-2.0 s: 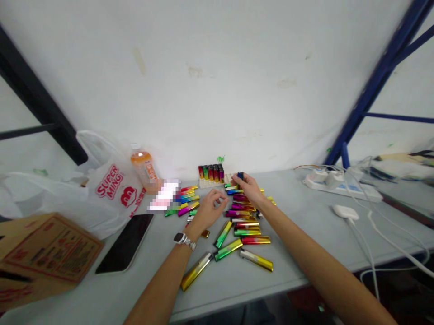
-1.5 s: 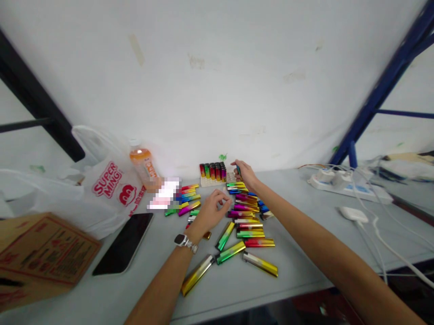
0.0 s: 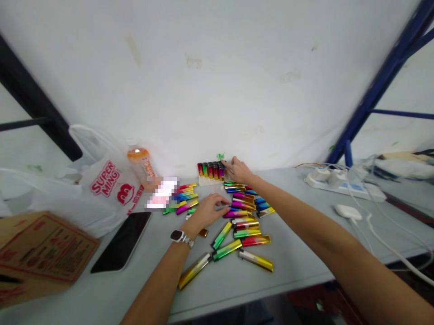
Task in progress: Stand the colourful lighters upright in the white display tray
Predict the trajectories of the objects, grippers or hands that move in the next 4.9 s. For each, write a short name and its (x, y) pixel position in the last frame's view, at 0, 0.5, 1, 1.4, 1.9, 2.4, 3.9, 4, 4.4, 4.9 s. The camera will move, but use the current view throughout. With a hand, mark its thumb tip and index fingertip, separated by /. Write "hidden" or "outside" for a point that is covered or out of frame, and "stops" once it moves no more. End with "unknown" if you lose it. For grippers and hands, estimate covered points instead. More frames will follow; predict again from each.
magenta and gold lighter: (239, 205) (238, 203) (235, 177) (243, 190) (241, 190) (239, 178) (230, 166) stops
pink and gold lighter: (235, 214) (235, 214) (235, 214) (235, 214) (235, 214) (232, 213) (217, 194) (218, 192) (234, 194) (239, 192)
left hand: (230, 209)/(229, 206) (230, 207)/(230, 207) (226, 197)/(226, 199) (231, 206)/(233, 207) (233, 209)/(234, 209) (238, 219)/(235, 214) (228, 195)/(226, 194) (228, 194)/(226, 193) (228, 194)/(226, 185) (229, 197)/(230, 195)
right hand: (226, 169)/(222, 161) (237, 207)/(240, 202) (229, 179)/(228, 178) (242, 176)/(242, 194) (242, 179)/(240, 195) (234, 179)/(234, 180) (228, 172)/(226, 178) (229, 174)/(226, 183) (232, 182)/(232, 201) unknown

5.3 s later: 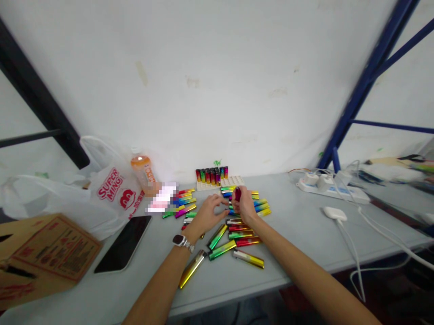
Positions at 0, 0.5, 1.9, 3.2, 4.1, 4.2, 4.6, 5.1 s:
pink and gold lighter: (237, 194) (237, 179) (230, 172) stops
blue and gold lighter: (233, 212) (232, 212) (211, 195) (234, 193) (239, 184) (243, 179) (238, 171) (236, 171)
left hand: (229, 211)/(229, 207) (227, 215)/(230, 212) (218, 194)/(217, 196) (221, 199)/(221, 200) (223, 199)/(224, 201) (224, 197)/(225, 199) (224, 197)/(228, 193) (225, 198)/(229, 196)
right hand: (238, 184)/(235, 197) (231, 178)/(232, 179) (230, 173)/(228, 165) (229, 192)/(230, 202) (235, 180)/(232, 182) (236, 178)/(235, 177) (237, 170)/(235, 168) (236, 167)/(234, 167)

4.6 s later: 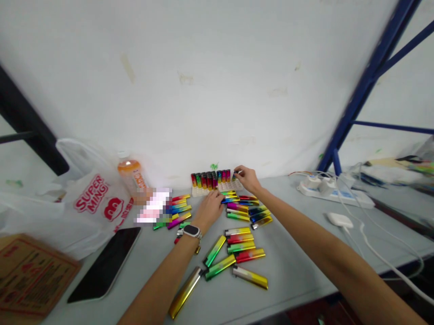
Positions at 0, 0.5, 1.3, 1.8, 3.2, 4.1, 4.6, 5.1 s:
blue and gold lighter: (229, 200) (228, 201) (217, 202) (214, 199) (230, 206) (228, 201) (243, 181) (237, 174)
left hand: (221, 204)/(226, 200) (222, 206)/(227, 203) (217, 195)/(219, 196) (215, 192)/(216, 194) (222, 205)/(221, 207) (222, 208)/(224, 206) (225, 209)/(227, 210) (220, 203)/(226, 202)
right hand: (236, 175)/(233, 172) (234, 171)/(232, 171) (235, 172)/(232, 170) (233, 172)/(232, 172) (225, 198)/(227, 209) (224, 197)/(221, 196) (243, 178)/(243, 174) (238, 173)/(237, 172)

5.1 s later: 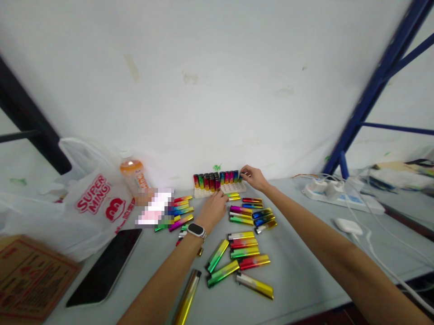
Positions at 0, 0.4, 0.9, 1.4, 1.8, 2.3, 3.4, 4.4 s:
green and gold lighter: (233, 199) (232, 199) (224, 198) (229, 211) (232, 210) (233, 200) (222, 180) (222, 180)
green and gold lighter: (232, 195) (232, 195) (232, 195) (232, 195) (232, 195) (232, 195) (228, 201) (222, 208)
left hand: (223, 206)/(229, 204) (226, 205)/(230, 204) (224, 202)/(224, 202) (218, 213)/(217, 206) (223, 217)/(222, 213) (223, 215)/(224, 215) (222, 206)/(228, 205) (221, 204)/(219, 202)
right hand: (242, 175)/(241, 174) (242, 174)/(239, 171) (225, 192)/(223, 188) (222, 203)/(226, 215) (227, 202)/(230, 213) (227, 198)/(230, 202) (222, 178)/(219, 177) (222, 195)/(217, 201)

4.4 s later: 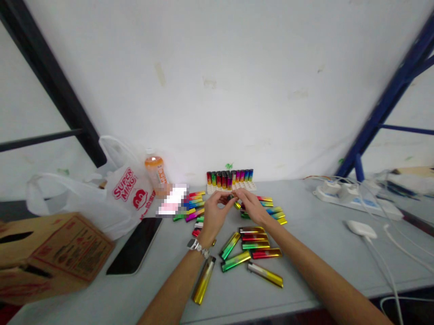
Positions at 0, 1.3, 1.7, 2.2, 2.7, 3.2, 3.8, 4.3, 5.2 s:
green and gold lighter: (235, 201) (251, 200) (249, 191) (242, 176) stops
green and gold lighter: (252, 216) (252, 216) (252, 216) (252, 216) (252, 216) (252, 216) (252, 216) (247, 210) (250, 201)
left hand: (235, 198)/(232, 197) (237, 210)/(237, 212) (240, 212)/(240, 215) (243, 213)/(245, 211) (242, 217)/(243, 215) (241, 220)/(241, 215) (245, 219)/(243, 217) (237, 207)/(236, 208) (226, 194)/(230, 202)
right hand: (236, 190)/(231, 195) (245, 198)/(248, 206) (244, 191)/(242, 191) (241, 177)/(238, 174) (238, 174)/(236, 173) (240, 177)/(237, 171) (240, 178)/(236, 170) (239, 174)/(237, 167) (240, 196)/(243, 208)

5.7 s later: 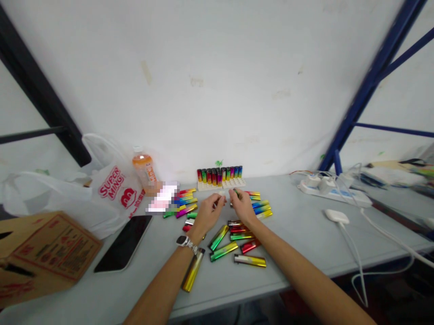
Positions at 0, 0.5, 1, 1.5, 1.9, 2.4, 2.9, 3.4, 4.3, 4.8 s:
green and gold lighter: (238, 195) (237, 189) (242, 182) (234, 174) stops
purple and gold lighter: (239, 200) (239, 200) (239, 200) (239, 200) (229, 195) (219, 191) (232, 191) (237, 192) (244, 182) (240, 172)
left hand: (226, 197)/(226, 205) (228, 205)/(228, 207) (238, 207)/(242, 201) (232, 205)/(237, 203) (229, 198)/(229, 195) (225, 193)/(224, 193) (227, 201)/(222, 190) (229, 204)/(228, 203) (233, 209)/(235, 207) (231, 209)/(235, 207)
right hand: (230, 190)/(233, 201) (229, 189)/(231, 189) (238, 180)/(237, 178) (235, 172)/(233, 170) (234, 171)/(231, 169) (227, 181)/(223, 189) (225, 190)/(227, 201) (230, 191)/(233, 200) (243, 173)/(236, 178) (238, 171)/(238, 169)

